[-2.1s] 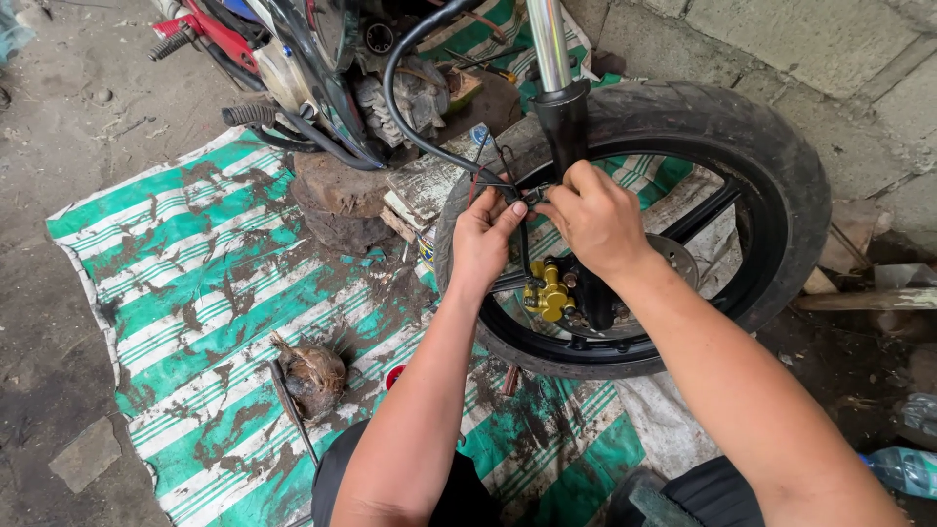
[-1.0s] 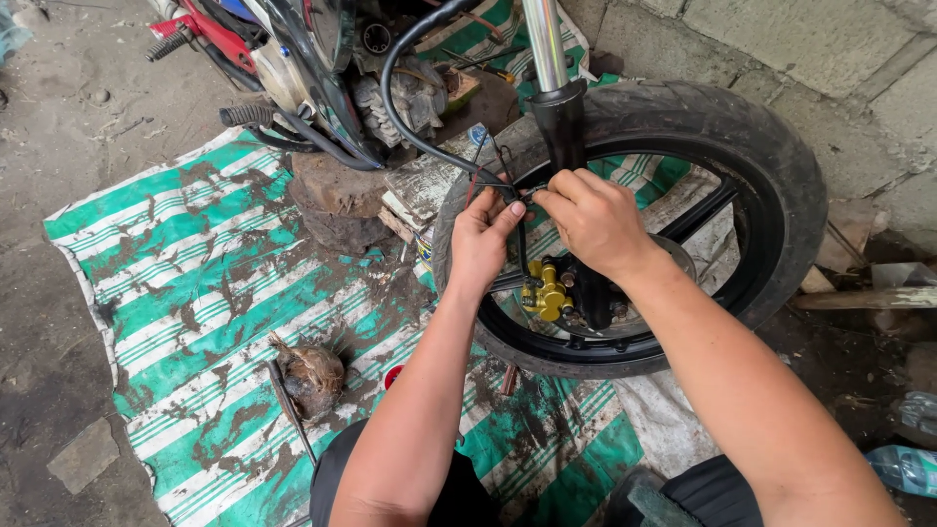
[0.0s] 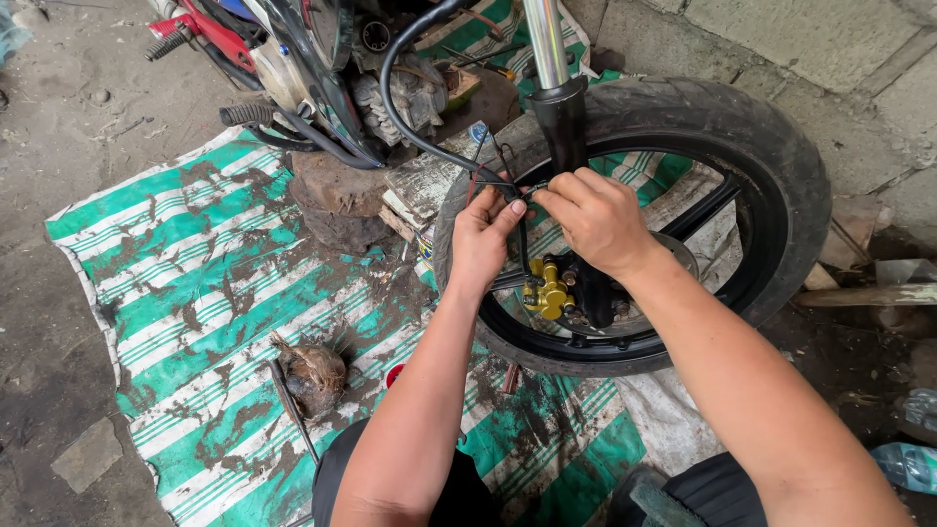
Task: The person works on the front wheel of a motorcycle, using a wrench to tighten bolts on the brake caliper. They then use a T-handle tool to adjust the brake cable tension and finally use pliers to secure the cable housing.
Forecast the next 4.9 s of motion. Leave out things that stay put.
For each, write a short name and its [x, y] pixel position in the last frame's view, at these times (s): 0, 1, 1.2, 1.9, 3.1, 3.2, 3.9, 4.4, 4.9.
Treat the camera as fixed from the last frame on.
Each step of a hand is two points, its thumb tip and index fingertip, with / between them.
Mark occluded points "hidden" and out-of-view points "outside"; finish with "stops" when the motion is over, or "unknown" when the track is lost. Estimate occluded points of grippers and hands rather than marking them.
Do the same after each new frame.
small metal bolt: [530, 193] [583, 173] [621, 169] [565, 206] [544, 194] [543, 194] [544, 190] [540, 193] [540, 185]
left hand: [522, 202]/[511, 171] [523, 206]/[512, 172] [527, 204]/[515, 172] [535, 201]/[524, 167] [541, 199]/[531, 168] stops
right hand: [547, 195]/[542, 197] [582, 175]/[582, 171] [625, 168]/[630, 160] [578, 205]/[569, 198] [546, 201]/[553, 196] [545, 200]/[552, 195] [547, 204]/[549, 198] [541, 200]/[546, 189] [545, 207]/[544, 190]

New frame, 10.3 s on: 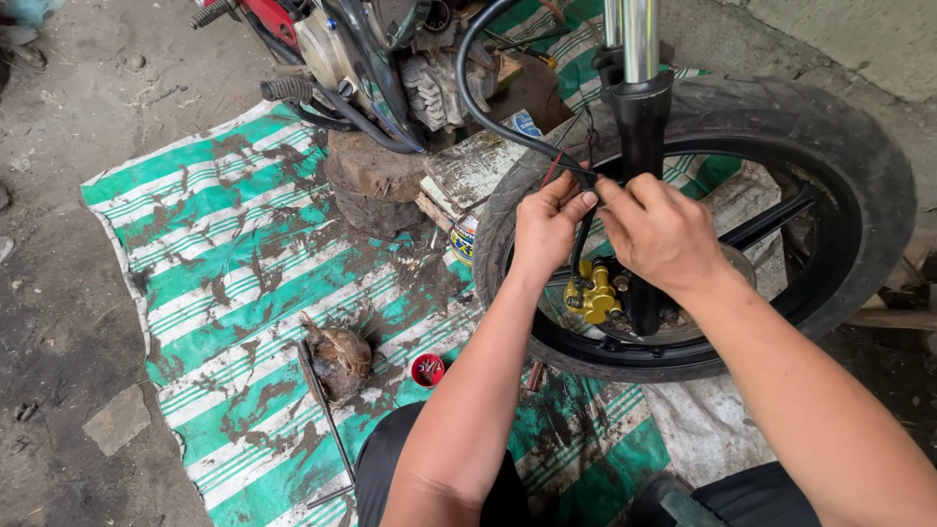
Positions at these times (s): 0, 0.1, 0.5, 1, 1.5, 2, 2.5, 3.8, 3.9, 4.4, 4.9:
dark green rag: [691, 512] [691, 512] [691, 512] [691, 512] [691, 512] [691, 512] [691, 512] hidden hidden [861, 495] outside
left hand: [596, 191]/[588, 162] [597, 193]/[589, 164] [593, 192]/[587, 163] [594, 197]/[587, 167] [585, 193]/[582, 164] [588, 189]/[586, 163] [587, 187]/[585, 161] [749, 353]/[727, 360] [735, 371]/[722, 387] outside/[920, 398] outside
right hand: [607, 203]/[612, 191] [611, 201]/[612, 194] [605, 202]/[616, 193] [702, 260]/[708, 272] [634, 211]/[622, 203] [616, 199]/[612, 189] [619, 194]/[615, 198] unknown

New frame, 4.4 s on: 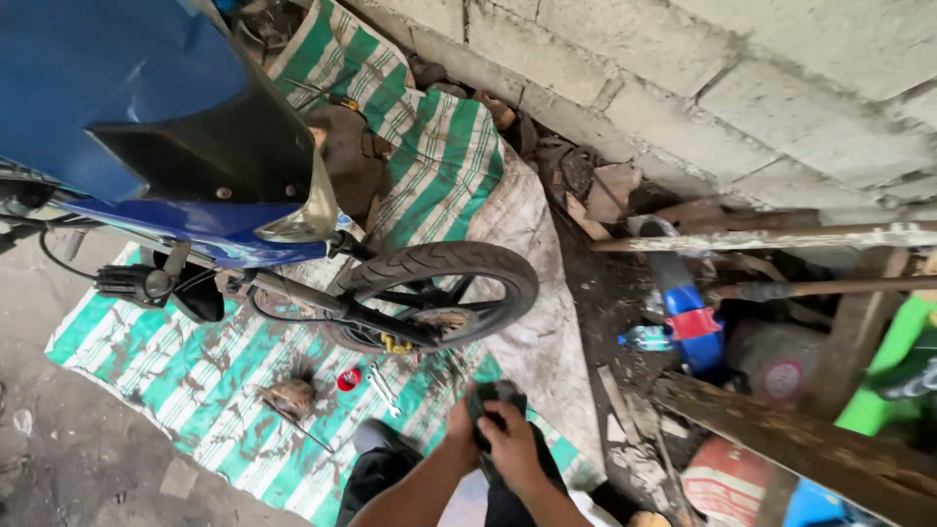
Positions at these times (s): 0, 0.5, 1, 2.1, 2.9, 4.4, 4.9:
dark green rag: [495, 410] [529, 361] [558, 221] [399, 86] [410, 144] [437, 117] [560, 271]
yellow and black screwdriver: [335, 98] [335, 98] [335, 98] [335, 98] [335, 98] [437, 79] [521, 74]
black T-handle wrench: hidden [303, 102] [303, 102] [303, 102] [303, 102] hidden [478, 123]
left hand: [469, 373]/[481, 386] [505, 318]/[535, 317] [540, 169]/[538, 193] [354, 78]/[372, 89] [379, 141]/[396, 144] [416, 114]/[423, 129] [548, 279]/[535, 278]
right hand: [487, 409]/[481, 405] [537, 344]/[535, 352] [539, 208]/[541, 205] [351, 50]/[367, 49] [343, 95]/[340, 88] [429, 87]/[431, 89] [498, 95]/[509, 105]

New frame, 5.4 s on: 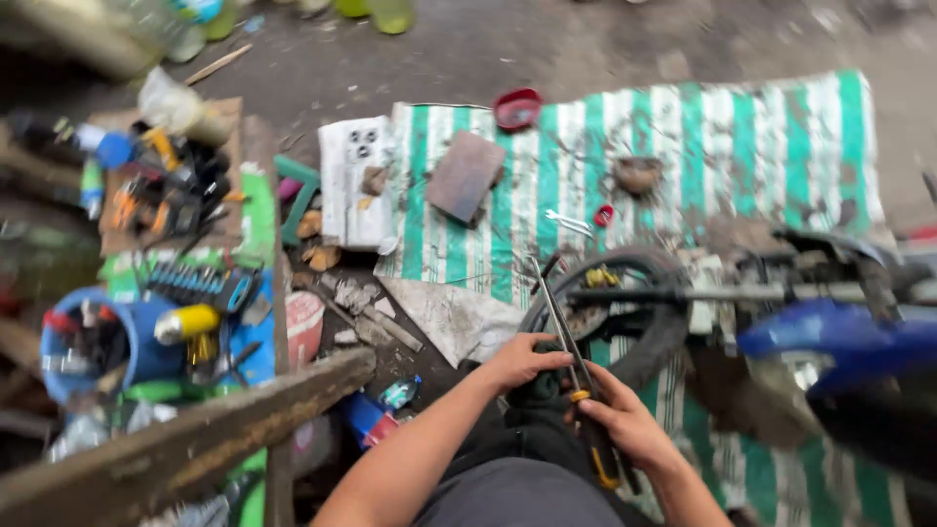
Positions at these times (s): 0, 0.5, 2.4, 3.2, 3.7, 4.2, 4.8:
dark green rag: [536, 378] [399, 290] [64, 363] [37, 466] outside [8, 395] [173, 229]
yellow and black screwdriver: [580, 398] [411, 274] [60, 400] [55, 429] outside [13, 407] [40, 377]
black T-handle wrench: [565, 329] [458, 233] [357, 134] [346, 136] [331, 140] [333, 132] [373, 139]
left hand: [571, 348]/[571, 345] [386, 254]/[385, 256] [48, 361]/[57, 349] outside outside outside [134, 226]/[147, 252]
right hand: [580, 399]/[578, 360] [486, 278]/[485, 254] [362, 117]/[370, 129] [354, 134]/[355, 129] [341, 132]/[340, 131] [342, 127]/[341, 125] [379, 146]/[388, 140]

